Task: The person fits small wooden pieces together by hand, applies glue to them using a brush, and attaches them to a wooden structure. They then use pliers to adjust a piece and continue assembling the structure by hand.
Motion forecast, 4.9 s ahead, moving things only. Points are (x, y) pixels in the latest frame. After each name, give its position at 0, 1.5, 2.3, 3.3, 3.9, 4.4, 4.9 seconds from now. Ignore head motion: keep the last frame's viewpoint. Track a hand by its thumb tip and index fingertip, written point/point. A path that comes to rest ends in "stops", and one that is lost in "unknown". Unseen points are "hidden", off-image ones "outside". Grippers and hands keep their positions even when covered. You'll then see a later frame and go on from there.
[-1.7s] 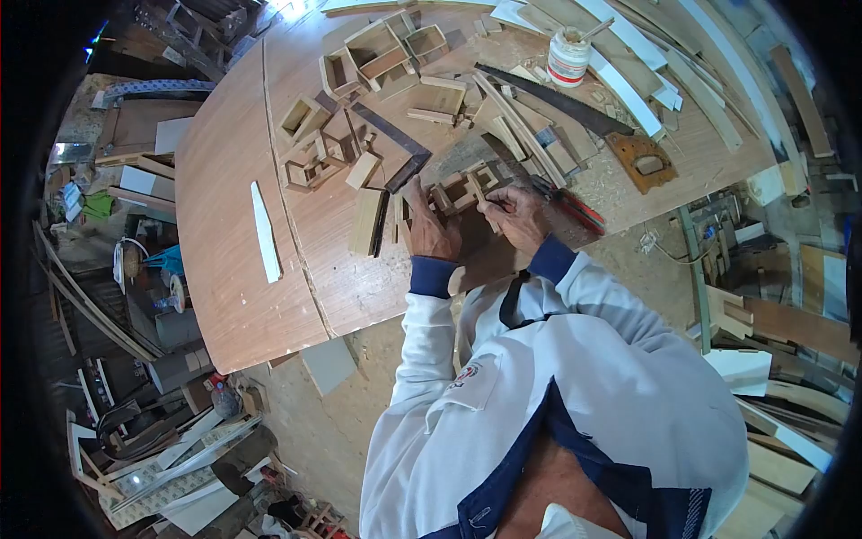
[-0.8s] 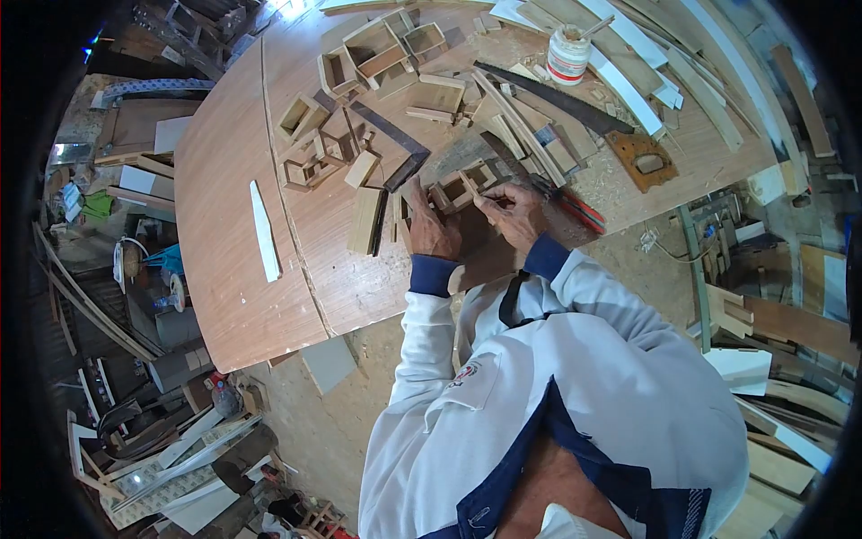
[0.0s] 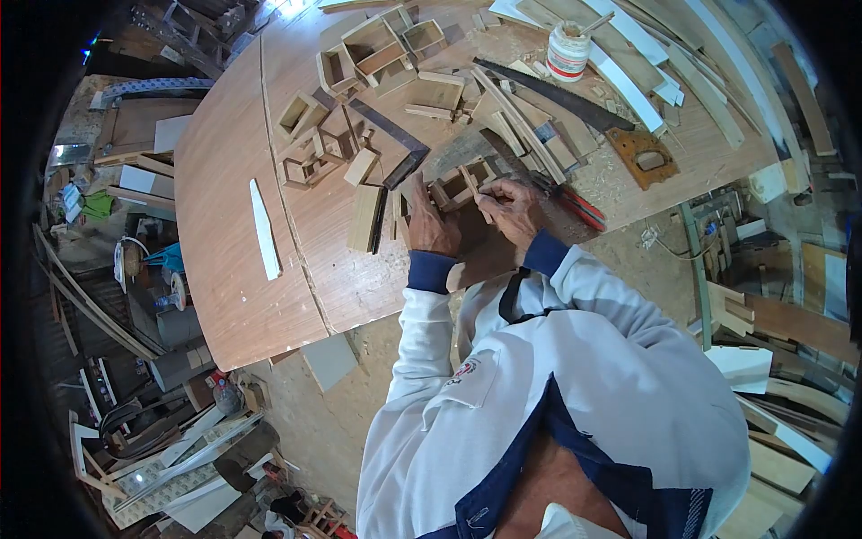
left hand: (452, 212)/(417, 177) (452, 211)/(423, 172) (451, 211)/(421, 173) (451, 211)/(425, 171) (451, 210)/(465, 175) stops

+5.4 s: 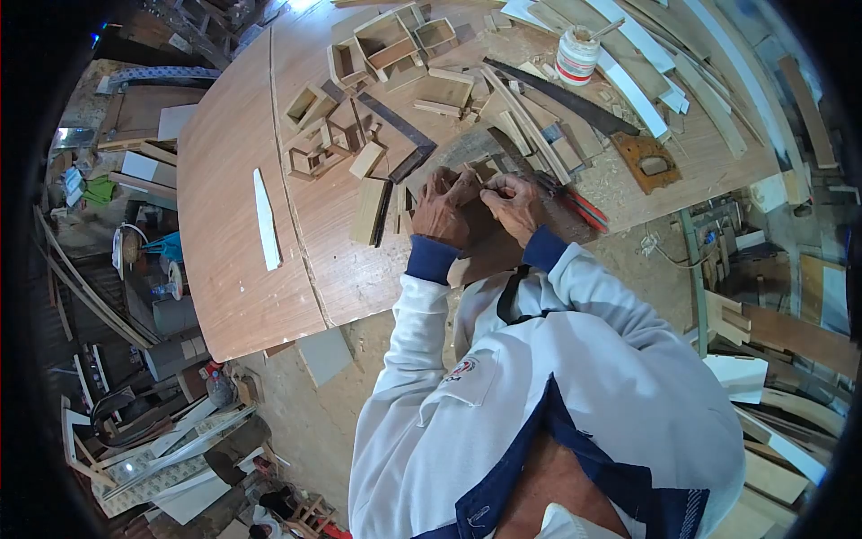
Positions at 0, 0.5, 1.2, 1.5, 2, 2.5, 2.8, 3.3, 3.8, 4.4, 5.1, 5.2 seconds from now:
left hand: (458, 202)/(473, 173) (455, 201)/(417, 157) (456, 209)/(410, 165) (456, 213)/(410, 167) stops

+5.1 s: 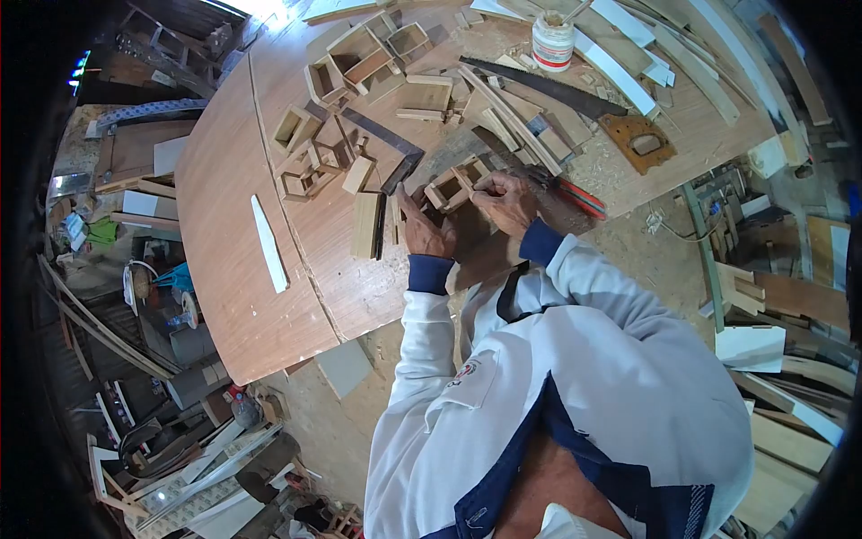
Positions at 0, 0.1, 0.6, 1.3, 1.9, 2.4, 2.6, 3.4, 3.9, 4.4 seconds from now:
thin flat wooden strip: (465, 183) (465, 182) (464, 182) (466, 183) (466, 184) (468, 183) (475, 190) (480, 226) (507, 203) (514, 205)
left hand: (449, 219)/(398, 185) (448, 218)/(399, 185) (449, 217)/(400, 184) (449, 217)/(399, 185) (447, 217)/(401, 179) (446, 215)/(398, 175) (437, 221)/(390, 181) (481, 233)/(483, 232) (510, 205)/(511, 207) (496, 212)/(501, 212)
right hand: (474, 195)/(476, 192) (475, 196)/(476, 193) (474, 195)/(475, 192) (473, 195)/(475, 190) (474, 194)/(476, 195) (478, 190)/(481, 189) (485, 195)/(485, 193) (500, 227)/(500, 228) (524, 195)/(523, 199) (536, 147)/(532, 157)

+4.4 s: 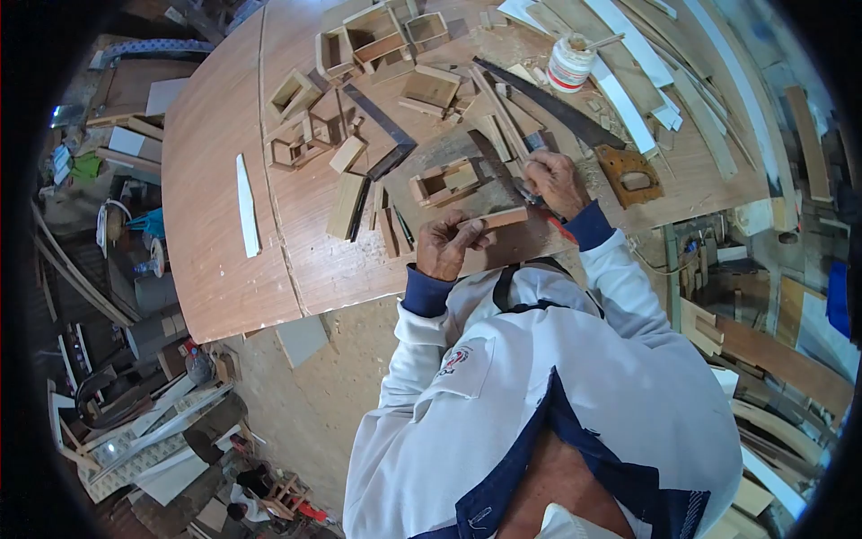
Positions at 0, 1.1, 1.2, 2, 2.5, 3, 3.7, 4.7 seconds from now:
thin flat wooden strip: (496, 220) (371, 245) (372, 244) (359, 212) (396, 196) (397, 204) (369, 219) (379, 212)
knife with dark blade: (500, 167) (393, 226) (394, 226) (408, 243) (495, 162) stops
left hand: (476, 223)/(482, 223) (356, 239)/(359, 239) (358, 240)/(361, 238) (344, 229)/(351, 227) (379, 208)/(387, 205) (379, 221)/(385, 216) (357, 235)/(360, 232) (367, 225)/(372, 222)
right hand: (528, 166)/(523, 174) (387, 236)/(391, 221) (385, 237)/(391, 221) (400, 259)/(385, 250) (543, 169)/(553, 171) (477, 110)/(486, 103) (442, 87)/(456, 84) (451, 85)/(459, 82)

